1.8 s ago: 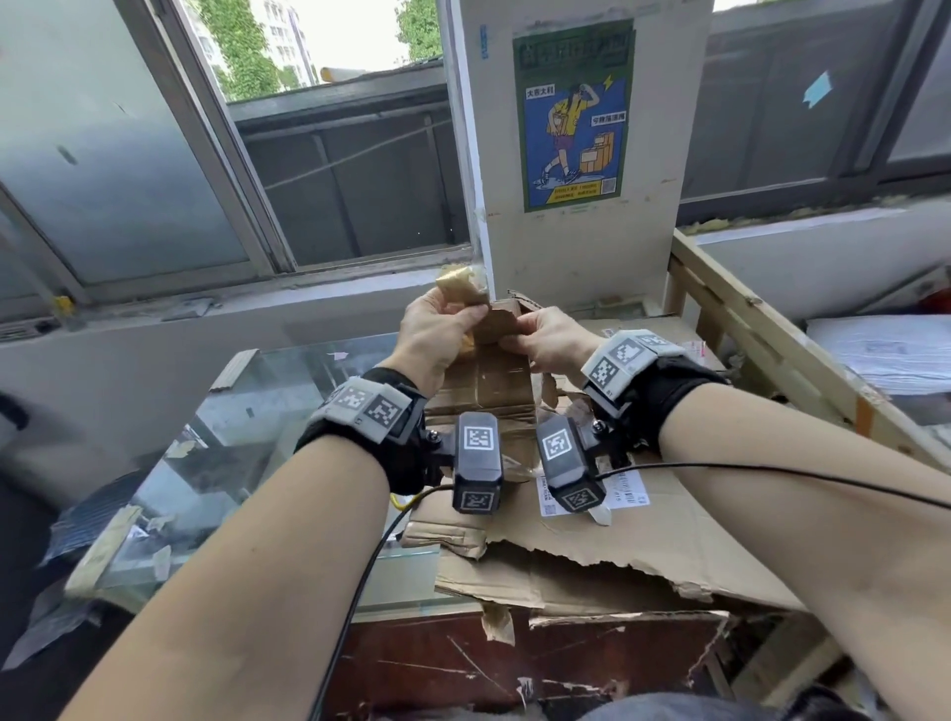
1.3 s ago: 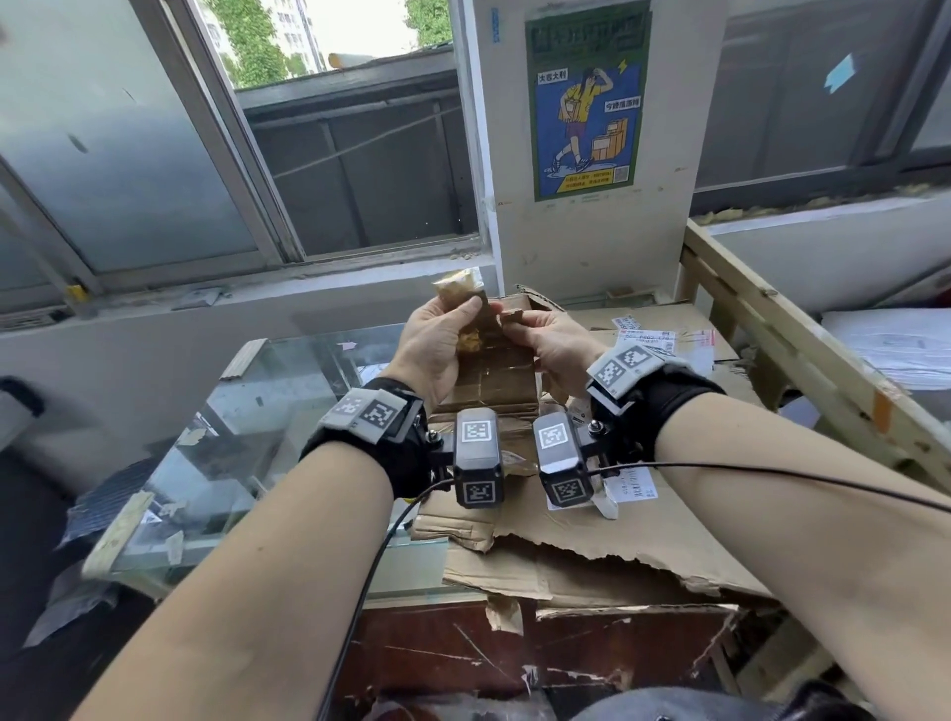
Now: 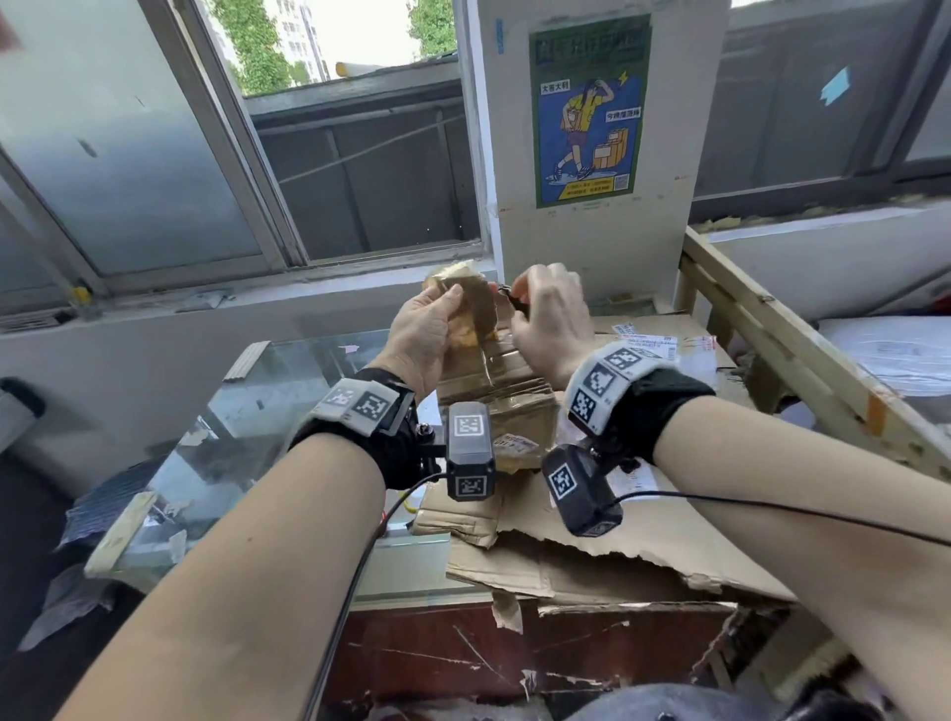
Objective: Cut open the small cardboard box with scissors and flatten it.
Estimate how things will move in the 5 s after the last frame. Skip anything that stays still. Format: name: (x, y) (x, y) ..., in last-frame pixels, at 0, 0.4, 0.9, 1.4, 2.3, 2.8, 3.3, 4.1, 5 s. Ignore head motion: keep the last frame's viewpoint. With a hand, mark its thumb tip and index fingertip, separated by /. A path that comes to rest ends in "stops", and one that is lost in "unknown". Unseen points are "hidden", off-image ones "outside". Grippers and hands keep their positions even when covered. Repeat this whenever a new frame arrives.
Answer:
small taped cardboard box: (498, 375) (496, 370) (510, 387) (527, 402) (532, 411) (526, 413) (520, 415) (520, 402) (517, 390)
left hand: (461, 293)/(476, 285) (480, 309)/(484, 297) (512, 389)/(495, 334) (527, 413)/(521, 356) (524, 413)/(497, 334) (522, 419)/(492, 329) (523, 417)/(495, 332) (527, 410)/(523, 374) (540, 377)/(528, 369)
right hand: (519, 314)/(521, 295) (493, 325)/(493, 319) (496, 335)/(496, 334) (519, 351)/(521, 353) (542, 331)/(545, 290) (501, 368)/(493, 369) (498, 368)/(493, 371) (525, 357)/(522, 344) (587, 321)/(577, 315)

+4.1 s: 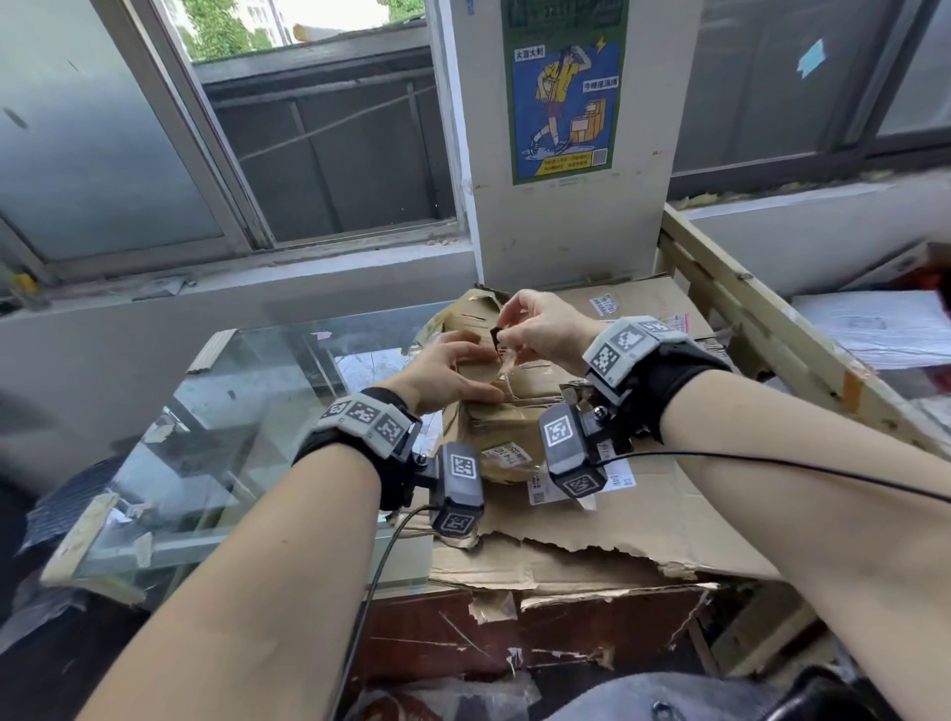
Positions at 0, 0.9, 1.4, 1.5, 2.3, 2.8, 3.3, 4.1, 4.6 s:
small taped cardboard box: (498, 389) (494, 377) (468, 392) (463, 395) (453, 395) (460, 390) (460, 392) (463, 398) (468, 359)
left hand: (505, 398)/(501, 359) (518, 363)/(506, 355) (464, 363)/(468, 365) (463, 373)/(465, 371) (482, 374)/(465, 348) (479, 375)/(473, 353) (475, 358)/(461, 346) (474, 381)/(476, 360) (481, 393)/(474, 364)
right hand: (502, 342)/(498, 328) (566, 302)/(556, 297) (480, 393)/(468, 356) (476, 402)/(462, 359) (450, 368)/(466, 359) (454, 360)/(466, 354) (455, 357)/(478, 359) (467, 367)/(476, 365) (446, 337)/(458, 342)

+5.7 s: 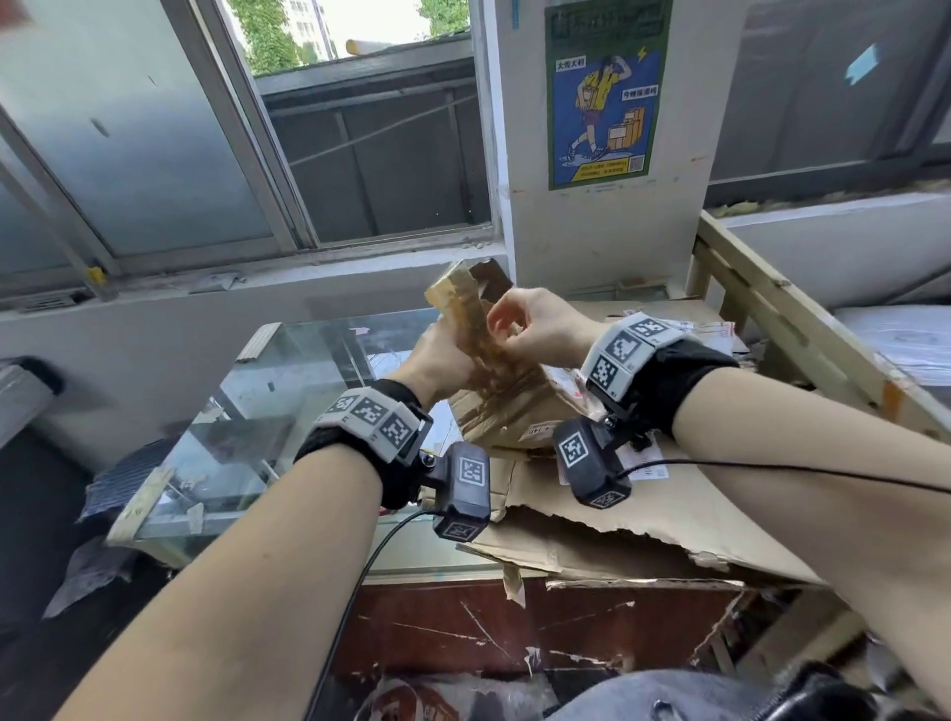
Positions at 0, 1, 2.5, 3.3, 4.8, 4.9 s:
small taped cardboard box: (502, 372) (500, 371) (511, 377) (532, 378) (539, 356) (545, 357)
left hand: (495, 378)/(492, 348) (495, 327)/(484, 330) (488, 354)/(491, 351) (477, 346)/(487, 354) (460, 286)/(467, 319) (464, 284)/(470, 317)
right hand: (503, 347)/(490, 331) (503, 341)/(496, 343) (487, 349)/(486, 344) (495, 371)/(505, 371) (560, 297)/(574, 302) (561, 297)/(592, 306)

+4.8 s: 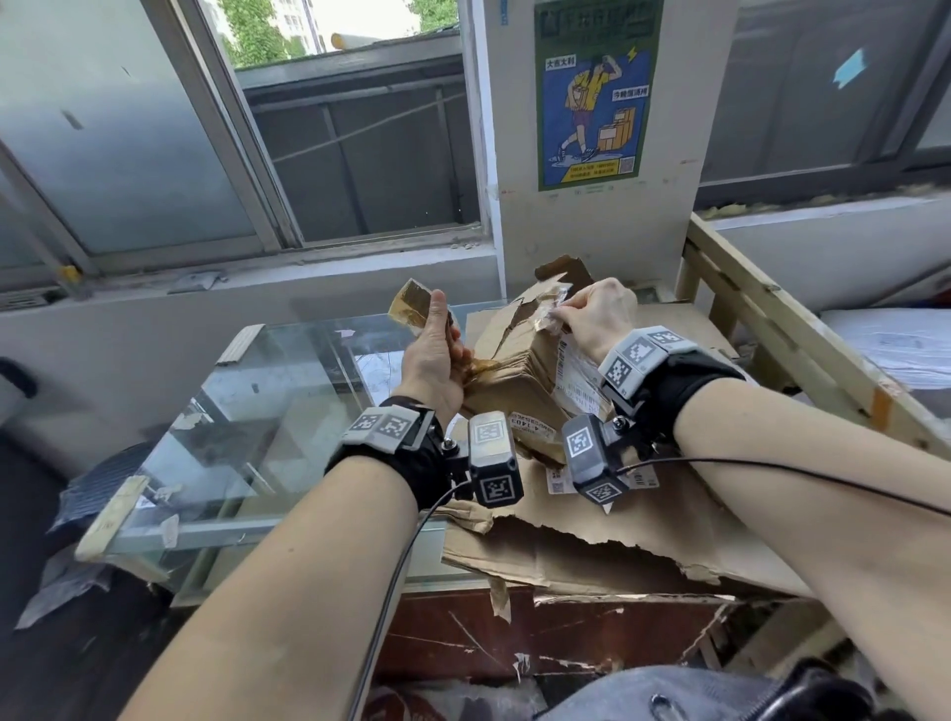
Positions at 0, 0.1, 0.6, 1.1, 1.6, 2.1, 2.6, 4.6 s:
small taped cardboard box: (528, 364) (533, 365) (540, 356) (530, 361) (530, 374) (530, 383) (532, 382) (511, 304)
left hand: (446, 291)/(453, 326) (450, 290)/(455, 324) (466, 267)/(475, 307) (472, 299)/(475, 319) (496, 327)/(485, 347) (471, 377)/(472, 380) (447, 397)/(347, 386) (484, 374)/(498, 354)
right hand: (548, 303)/(563, 307) (550, 303)/(581, 312) (482, 392)/(504, 363) (483, 372)/(492, 354) (507, 374)/(494, 358) (508, 379)/(496, 361) (504, 356)/(503, 336) (547, 343)/(553, 340)

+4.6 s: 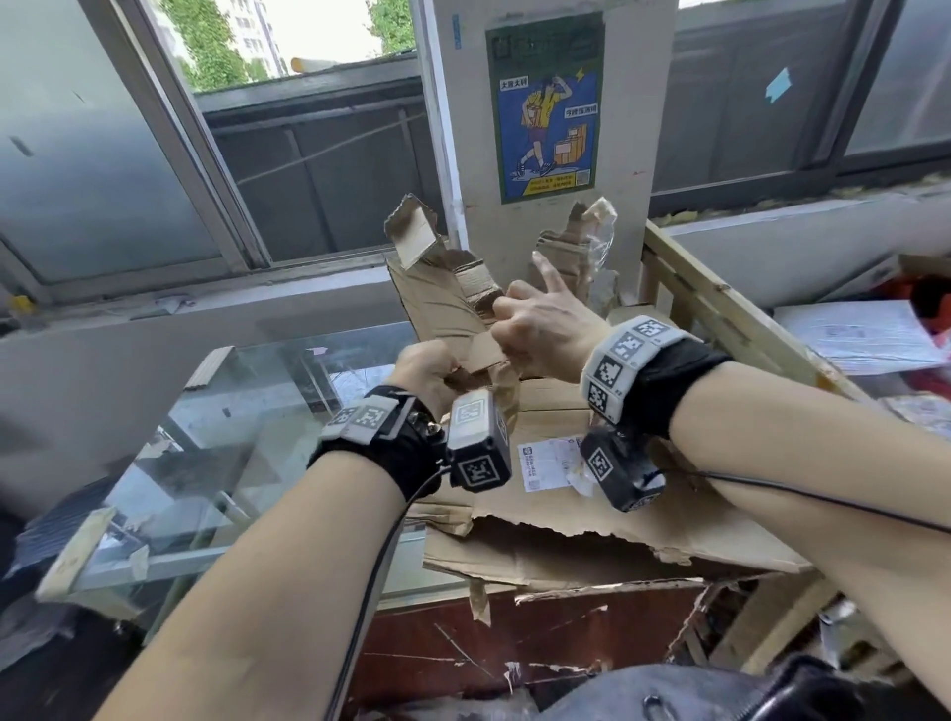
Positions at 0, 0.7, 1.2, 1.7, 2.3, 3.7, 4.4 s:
small taped cardboard box: (475, 312) (434, 322) (450, 330) (455, 312) (499, 332) (483, 332) (487, 335)
left hand: (454, 381)/(466, 361) (419, 369)/(433, 367) (443, 334)/(455, 369) (431, 386)/(411, 329) (487, 352)/(484, 369) (423, 371)/(412, 365) (433, 364)/(423, 353)
right hand: (512, 347)/(518, 345) (555, 341)/(548, 355) (552, 368)/(513, 364) (537, 386)/(496, 389) (545, 346)/(514, 346) (546, 394)/(536, 385) (527, 387)/(558, 385)

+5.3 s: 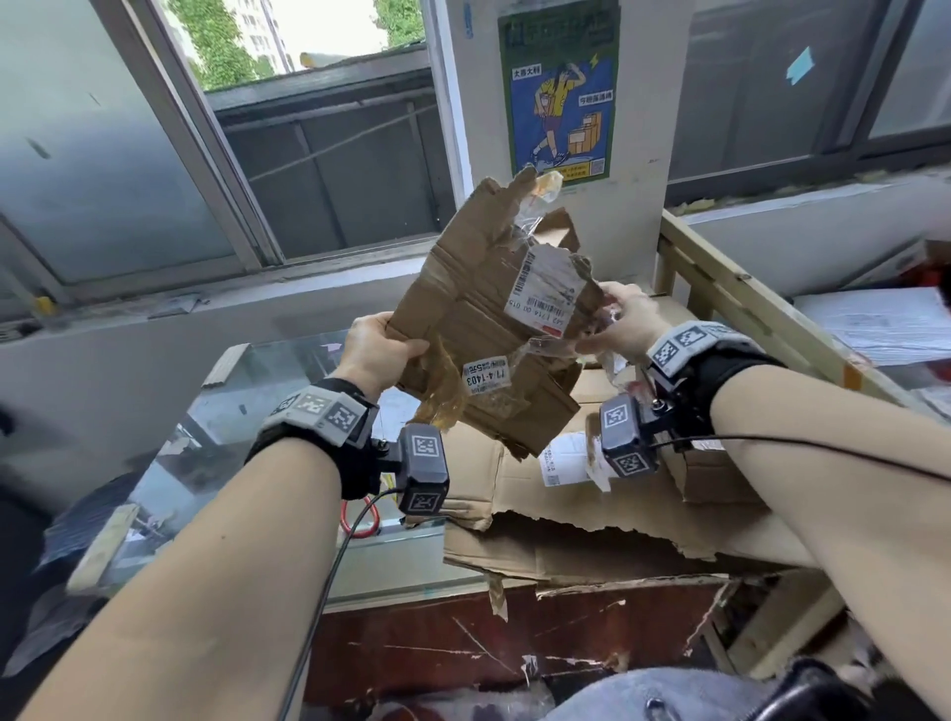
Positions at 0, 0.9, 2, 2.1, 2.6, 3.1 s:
small taped cardboard box: (498, 320) (600, 265) (583, 355) (586, 364) (580, 372) (587, 375)
flattened cardboard box with white label: (691, 453) (691, 453) (628, 423) (623, 432) (624, 455) (624, 455)
left hand: (427, 346)/(423, 330) (528, 295)/(519, 270) (546, 395)/(576, 345) (546, 408)/(574, 364) (521, 442)/(578, 411) (524, 460)/(574, 420)
right hand: (567, 350)/(579, 301) (681, 303)/(682, 293) (599, 470)/(581, 435) (617, 483)/(607, 469) (633, 380)/(684, 350) (642, 371)/(677, 374)

